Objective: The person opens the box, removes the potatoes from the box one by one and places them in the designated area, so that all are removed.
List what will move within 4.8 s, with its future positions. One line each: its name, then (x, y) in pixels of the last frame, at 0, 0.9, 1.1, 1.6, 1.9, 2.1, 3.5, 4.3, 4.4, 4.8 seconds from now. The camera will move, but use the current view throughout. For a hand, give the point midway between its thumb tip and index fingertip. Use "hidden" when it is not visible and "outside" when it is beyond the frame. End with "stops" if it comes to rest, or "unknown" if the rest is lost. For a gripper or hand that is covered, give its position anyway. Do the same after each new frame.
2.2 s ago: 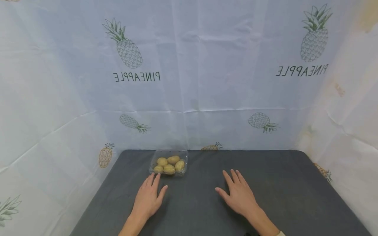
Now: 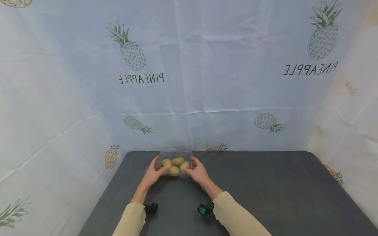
clear plastic clamshell box: (175, 165) (178, 166) (179, 166) (185, 166) (190, 167) (193, 167) (216, 168) stops
brownish oval potato: (178, 161) (181, 162) (182, 163) (188, 163) (193, 165) (196, 164) (219, 165) stops
yellow oval potato: (167, 163) (169, 164) (171, 165) (177, 166) (182, 167) (185, 167) (207, 167) stops
yellow round potato: (184, 167) (187, 168) (188, 168) (196, 169) (201, 170) (204, 170) (227, 171) stops
left hand: (162, 162) (165, 165) (166, 166) (172, 166) (177, 167) (181, 167) (204, 168) stops
right hand: (187, 164) (188, 167) (190, 167) (197, 169) (202, 169) (206, 168) (232, 170) (236, 170) (234, 170) (230, 172)

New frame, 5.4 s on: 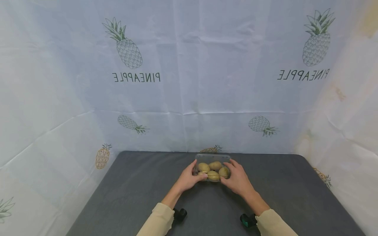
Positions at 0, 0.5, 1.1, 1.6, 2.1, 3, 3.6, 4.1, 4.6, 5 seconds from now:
right hand: (224, 172) (224, 172) (224, 171) (225, 170) (226, 171) (232, 159) (233, 151) stops

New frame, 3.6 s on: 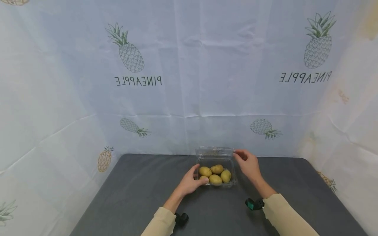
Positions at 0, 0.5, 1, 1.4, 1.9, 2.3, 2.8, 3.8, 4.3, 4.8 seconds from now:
right hand: (235, 154) (234, 152) (233, 152) (233, 154) (235, 158) (232, 158) (221, 163) (213, 173) stops

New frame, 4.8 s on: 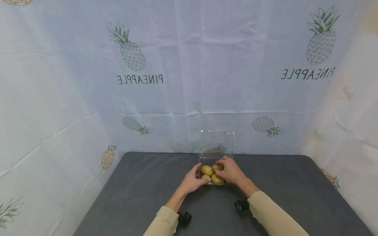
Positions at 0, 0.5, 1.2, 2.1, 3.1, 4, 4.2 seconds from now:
brownish oval potato: (218, 168) (220, 166) (234, 165) (247, 163) (246, 168) stops
right hand: (215, 170) (217, 168) (232, 167) (246, 164) (246, 171) (240, 163) (236, 163)

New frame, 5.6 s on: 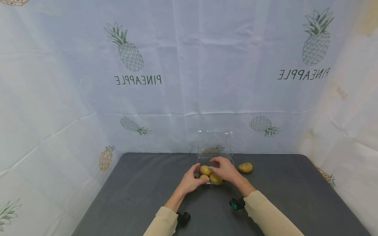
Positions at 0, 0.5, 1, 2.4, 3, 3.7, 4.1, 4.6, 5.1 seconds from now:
yellow oval potato: (206, 170) (206, 170) (205, 170) (215, 166) (225, 167) (236, 169) (245, 169) (254, 167) (259, 165)
right hand: (209, 167) (205, 169) (203, 171) (213, 168) (223, 169) (235, 171) (244, 170) (254, 168) (258, 165)

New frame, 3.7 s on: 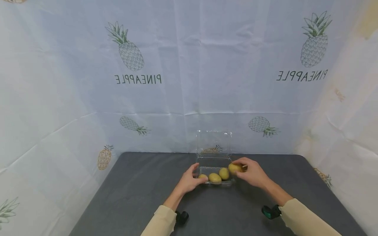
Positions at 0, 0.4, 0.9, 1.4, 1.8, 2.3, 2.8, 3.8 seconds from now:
yellow oval potato: (235, 168) (243, 169) (253, 167) (257, 165) (259, 167) (258, 168) (258, 168) hidden
right hand: (234, 170) (243, 170) (252, 168) (257, 165) (259, 167) (257, 168) (258, 166) (239, 169)

